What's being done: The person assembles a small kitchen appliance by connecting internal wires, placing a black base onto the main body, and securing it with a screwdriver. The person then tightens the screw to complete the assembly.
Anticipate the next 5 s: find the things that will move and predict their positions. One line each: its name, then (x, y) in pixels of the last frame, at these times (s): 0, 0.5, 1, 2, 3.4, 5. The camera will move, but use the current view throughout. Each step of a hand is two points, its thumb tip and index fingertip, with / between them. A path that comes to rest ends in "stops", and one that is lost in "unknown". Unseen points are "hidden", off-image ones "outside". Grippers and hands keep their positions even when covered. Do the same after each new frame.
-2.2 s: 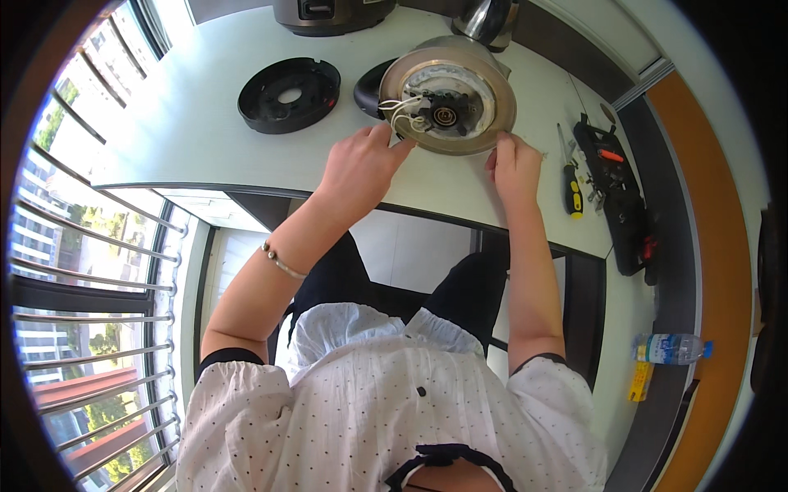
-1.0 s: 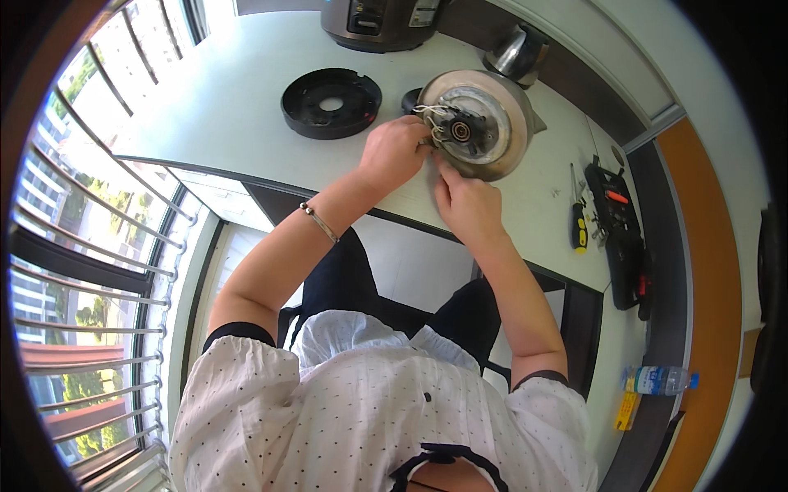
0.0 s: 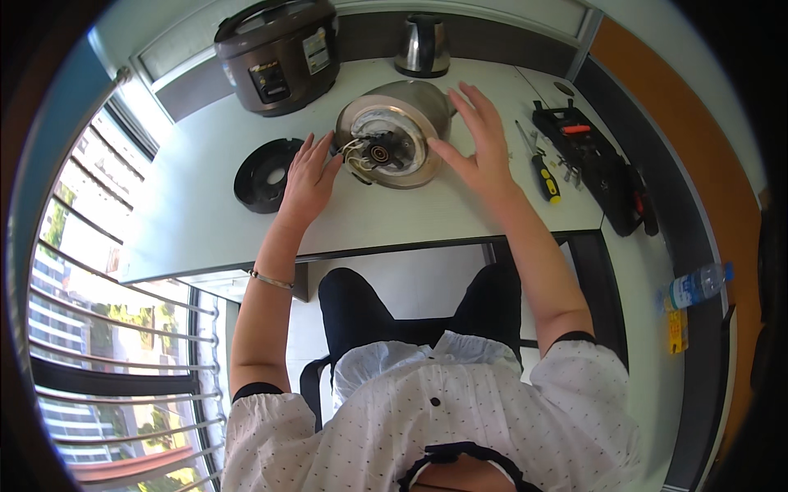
stainless steel kettle body with black handle: (394, 132) (398, 127) (416, 118) (406, 134) stops
round black plastic base cover: (271, 175) (271, 175) (271, 175) (273, 179) (513, 226) (492, 202)
left hand: (338, 159)/(330, 134) (351, 150)/(340, 124) (358, 134)/(355, 110) (273, 219)/(267, 204) (465, 291)/(459, 278) (354, 205)/(335, 165)
right hand: (431, 144)/(449, 95) (438, 116)/(437, 89) (464, 99)/(452, 89) (455, 115)/(455, 100) (511, 224)/(500, 204) (503, 188)/(532, 184)

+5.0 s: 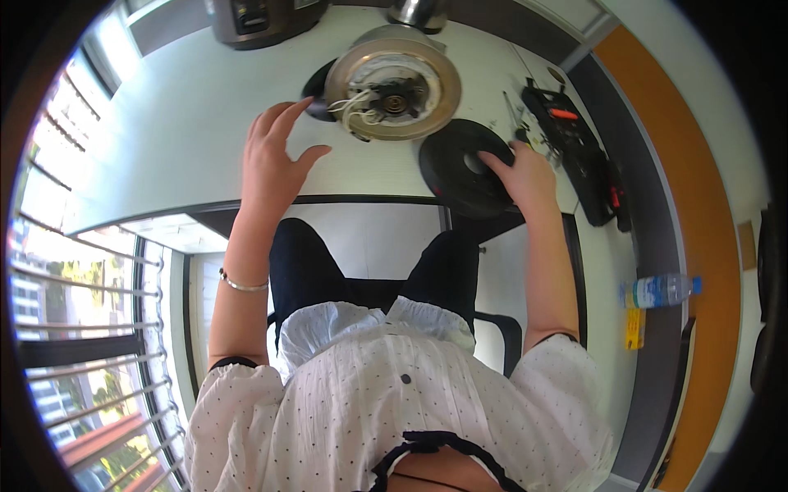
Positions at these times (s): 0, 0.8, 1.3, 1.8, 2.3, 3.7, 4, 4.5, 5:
stainless steel kettle body with black handle: (392, 84) (392, 82) (388, 83) (387, 85) (389, 83) (386, 82) (389, 83) (371, 61) (370, 56)
round black plastic base cover: (468, 166) (466, 169) (466, 169) (469, 170) (471, 169) (531, 170) (486, 148) (439, 103) (423, 96)
left hand: (321, 147)/(308, 100) (351, 129)/(328, 68) (343, 112)/(326, 72) (343, 110)/(327, 79) (344, 112)/(326, 80) (340, 115)/(323, 80) (348, 117)/(332, 68) (353, 120)/(346, 53) (346, 118)/(351, 49)
right hand: (483, 153)/(513, 155) (432, 101)/(455, 65) (478, 124)/(488, 90) (483, 223)/(490, 175) (468, 223)/(466, 178) (615, 207)/(568, 148) (455, 218)/(461, 159) (448, 164)/(405, 140) (441, 152)/(396, 137)

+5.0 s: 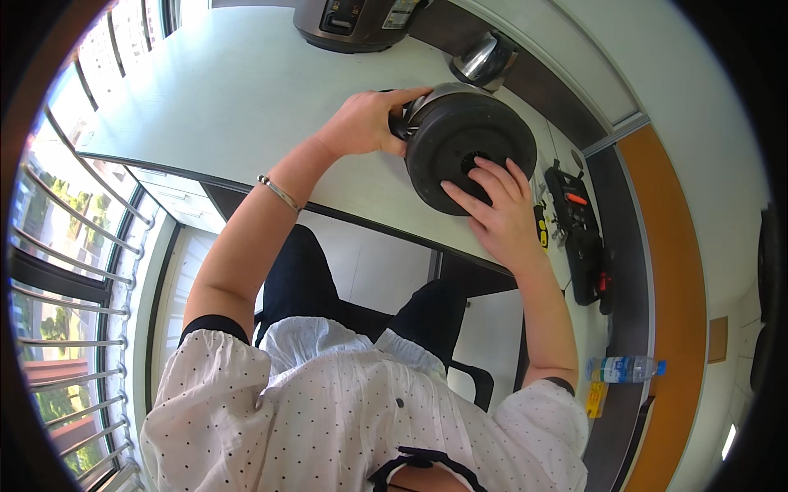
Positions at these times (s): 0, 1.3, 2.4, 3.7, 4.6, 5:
stainless steel kettle body with black handle: (443, 103) (452, 100) (452, 102) (461, 93) (456, 102) (454, 96)
round black plastic base cover: (472, 154) (475, 152) (472, 153) (493, 133) (485, 143) (470, 144)
left hand: (402, 152)/(428, 89) (414, 167)/(440, 90) (422, 156)/(433, 92) (419, 131)/(428, 94) (407, 144)/(412, 116) (389, 145)/(399, 122)
right hand: (476, 210)/(446, 186) (483, 208)/(455, 190) (469, 215)/(454, 190) (536, 128)/(533, 118) (524, 141)/(528, 130) (502, 141)/(518, 125)

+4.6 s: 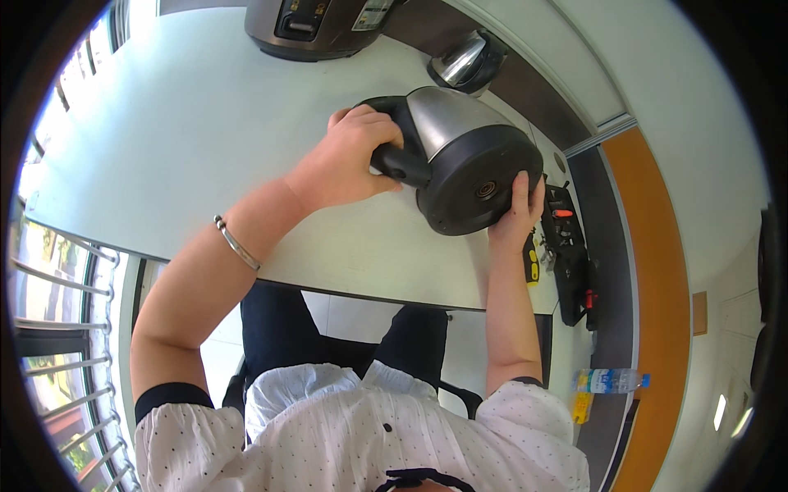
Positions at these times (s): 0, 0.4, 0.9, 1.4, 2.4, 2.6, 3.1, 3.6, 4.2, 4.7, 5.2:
stainless steel kettle body with black handle: (446, 128) (445, 123) (460, 125) (459, 121) (454, 117) (453, 114) (458, 114) (464, 116) (467, 115) (469, 109) (463, 106)
round black plastic base cover: (480, 181) (463, 184) (447, 182) (433, 180) (416, 173) (416, 170) (430, 174) (441, 177) (441, 174) (430, 152) (414, 137)
left hand: (388, 185)/(393, 151) (365, 186)/(377, 160) (372, 218)/(351, 160) (364, 205)/(362, 159) (345, 187)/(350, 140) (347, 182)/(345, 137) (374, 206)/(364, 144) (395, 198)/(385, 106) (391, 186)/(396, 101) (382, 156)/(371, 99) (364, 131)/(362, 93)
right hand: (521, 173)/(525, 156) (500, 180)/(517, 155) (479, 179)/(504, 149) (463, 183)/(504, 150) (451, 183)/(496, 151) (457, 178)/(500, 154) (466, 176)/(506, 153) (477, 175)/(503, 152) (468, 171)/(502, 147) (472, 175)/(497, 128) (437, 179)/(491, 124)

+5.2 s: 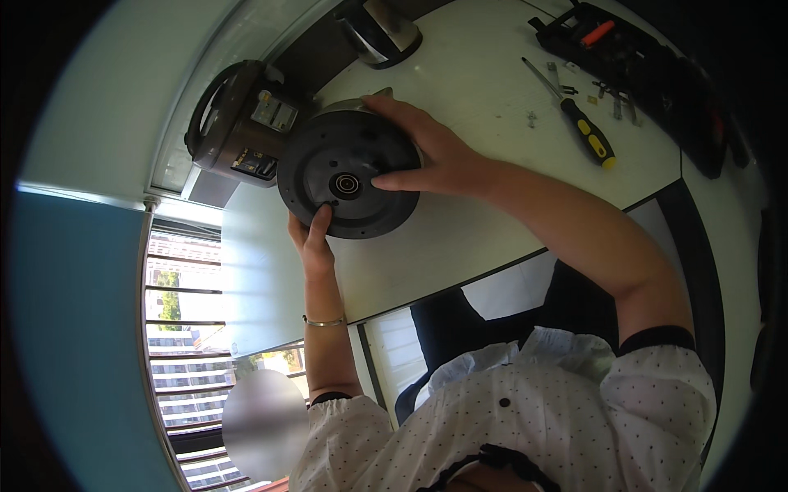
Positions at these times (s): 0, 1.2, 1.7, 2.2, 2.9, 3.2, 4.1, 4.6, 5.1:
stainless steel kettle body with black handle: (348, 113) (354, 134) (365, 119) (366, 140) (365, 153) (364, 158) (368, 170) stops
round black plastic base cover: (348, 175) (360, 129) (373, 110) (372, 137) (370, 152) (368, 158) (372, 170) stops
left hand: (324, 206)/(311, 179) (317, 145)/(319, 149) (329, 118)/(328, 140) (336, 160)/(328, 153) (346, 185)/(329, 159) (347, 191)/(330, 167) (358, 213)/(340, 184) (365, 215)/(341, 186) (362, 210)/(344, 192)
right hand: (382, 185)/(368, 99) (398, 89)/(388, 70) (421, 65)/(407, 67) (416, 91)/(402, 78) (411, 110)/(399, 82) (402, 115)/(392, 81) (391, 151)/(379, 90) (395, 157)/(377, 97) (397, 155)/(379, 95)

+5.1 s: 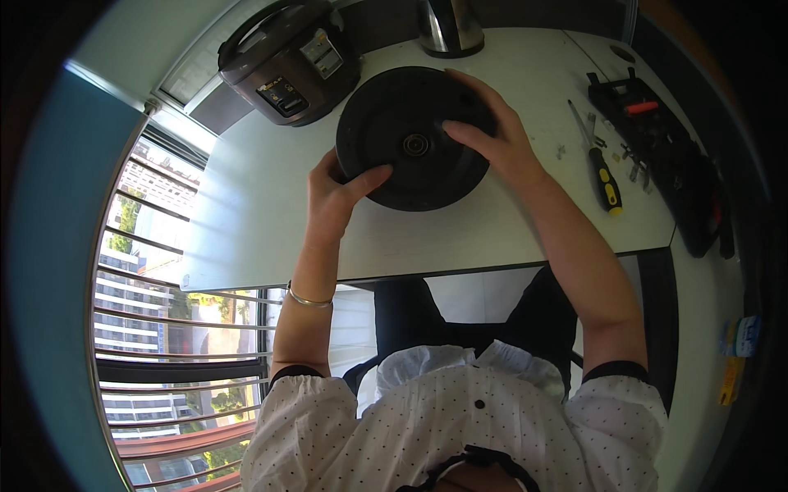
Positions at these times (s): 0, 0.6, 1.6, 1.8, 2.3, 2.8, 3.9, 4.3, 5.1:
stainless steel kettle body with black handle: (411, 137) (415, 137) (420, 135) (423, 136) (418, 136) (416, 127) (426, 127) stops
round black plastic base cover: (416, 139) (419, 138) (425, 136) (427, 137) (423, 138) (419, 129) (432, 130) stops
left hand: (387, 171)/(371, 150) (385, 167)/(360, 144) (371, 168)/(358, 136) (372, 168)/(356, 136) (384, 181)/(364, 136) (375, 165)/(362, 135) (389, 165)/(370, 121) (392, 167)/(367, 118) (399, 164)/(364, 118)
right hand: (446, 132)/(447, 76) (443, 128)/(449, 80) (447, 112)/(452, 80) (450, 109)/(455, 80) (449, 109)/(455, 81) (447, 104)/(452, 76) (459, 99)/(463, 78) (460, 100)/(465, 77) (467, 97)/(474, 78)

